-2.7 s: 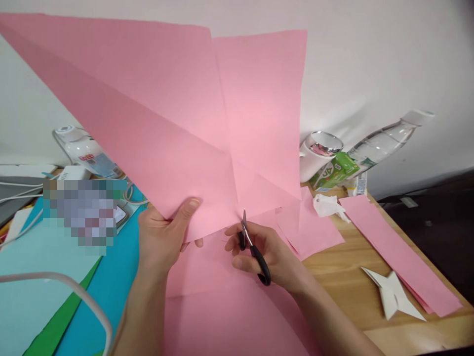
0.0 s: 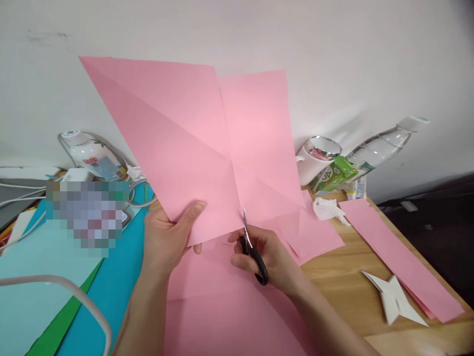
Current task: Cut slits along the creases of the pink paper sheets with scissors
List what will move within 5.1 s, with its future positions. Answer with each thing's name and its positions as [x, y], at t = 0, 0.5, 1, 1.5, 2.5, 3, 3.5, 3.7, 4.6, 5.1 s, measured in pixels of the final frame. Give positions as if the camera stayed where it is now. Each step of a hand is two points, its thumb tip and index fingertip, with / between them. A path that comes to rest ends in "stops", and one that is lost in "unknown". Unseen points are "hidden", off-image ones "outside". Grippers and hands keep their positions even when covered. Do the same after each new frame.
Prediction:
left hand: [205, 203]/[195, 235] [206, 205]/[198, 234] [208, 205]/[200, 224] [208, 204]/[197, 223] [210, 204]/[200, 221] [209, 204]/[199, 228] [188, 202]/[188, 206] [205, 209]/[201, 215] [179, 192]/[173, 196] [198, 198]/[190, 207]
right hand: [230, 259]/[231, 247] [229, 264]/[234, 249] [230, 263]/[240, 253] [229, 261]/[232, 245] [230, 260]/[240, 252] [230, 260]/[239, 249] [281, 203]/[255, 204] [272, 209]/[271, 200] [246, 239]/[247, 221] [234, 273]/[226, 248]

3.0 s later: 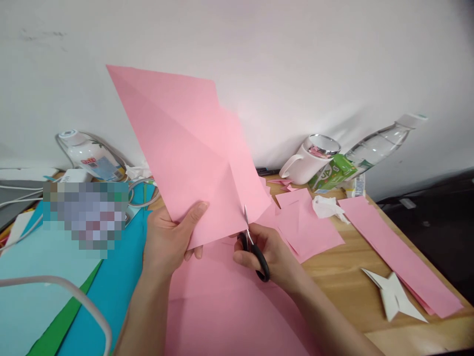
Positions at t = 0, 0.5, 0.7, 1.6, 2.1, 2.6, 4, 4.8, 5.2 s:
left hand: [208, 204]/[198, 228] [187, 202]/[187, 205] [204, 208]/[200, 215] [178, 191]/[172, 196] [198, 198]/[189, 207] [206, 203]/[201, 216] [205, 203]/[199, 218] [206, 205]/[202, 222] [205, 206]/[203, 221]
right hand: [230, 259]/[238, 249] [280, 202]/[254, 203] [272, 208]/[271, 199] [245, 238]/[247, 220] [234, 272]/[226, 247] [235, 259]/[232, 249] [233, 251]/[241, 251] [234, 257]/[242, 251] [234, 259]/[242, 254]

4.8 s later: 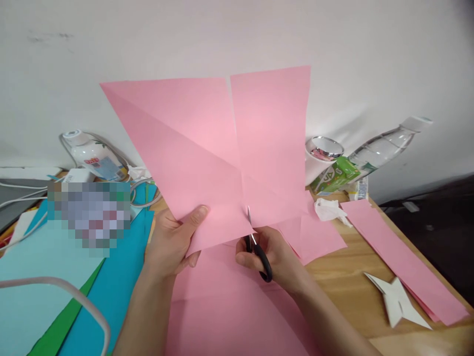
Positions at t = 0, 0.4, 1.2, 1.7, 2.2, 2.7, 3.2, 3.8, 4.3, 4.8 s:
left hand: [209, 207]/[204, 223] [208, 207]/[205, 223] [208, 207]/[205, 225] [207, 208]/[206, 227] [209, 208]/[206, 227] [207, 208]/[206, 224] [216, 212]/[214, 227] [216, 211]/[213, 226] [215, 210]/[215, 224] [215, 209]/[212, 222]

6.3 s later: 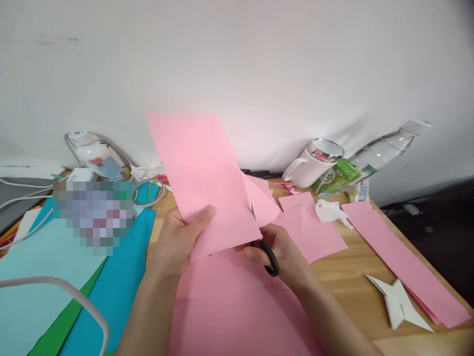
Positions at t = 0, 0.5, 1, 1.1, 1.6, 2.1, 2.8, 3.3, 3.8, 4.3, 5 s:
left hand: [219, 209]/[216, 205] [193, 207]/[188, 187] [216, 216]/[218, 201] [214, 217]/[214, 201] [199, 200]/[195, 195] [195, 197]/[191, 193] [197, 197]/[192, 195] [198, 199]/[194, 194] [212, 206]/[207, 204] [209, 208]/[205, 202] [212, 208]/[206, 198]
right hand: [239, 257]/[238, 242] [256, 237]/[252, 235] [287, 212]/[280, 203] [279, 214]/[285, 203] [261, 236]/[268, 215] [241, 269]/[233, 249] [252, 261]/[235, 229] [252, 270]/[233, 227] [251, 268]/[242, 252] [242, 265]/[245, 250] [241, 260]/[244, 246]

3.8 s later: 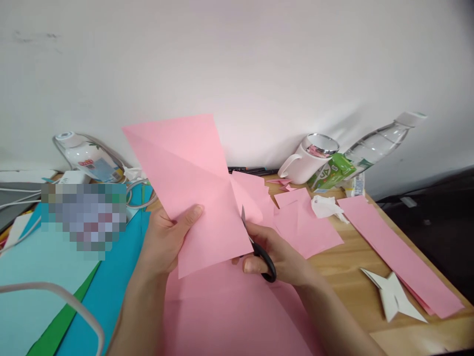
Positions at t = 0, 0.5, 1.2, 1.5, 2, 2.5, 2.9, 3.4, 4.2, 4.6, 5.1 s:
right hand: [243, 269]/[235, 252] [234, 266]/[239, 250] [233, 261]/[237, 246] [234, 261]/[232, 246] [235, 259]/[235, 247] [234, 261]/[236, 247] [235, 261]/[237, 247] [235, 264]/[236, 248] [233, 266]/[237, 245] [233, 268]/[237, 245] [236, 263]/[237, 249]

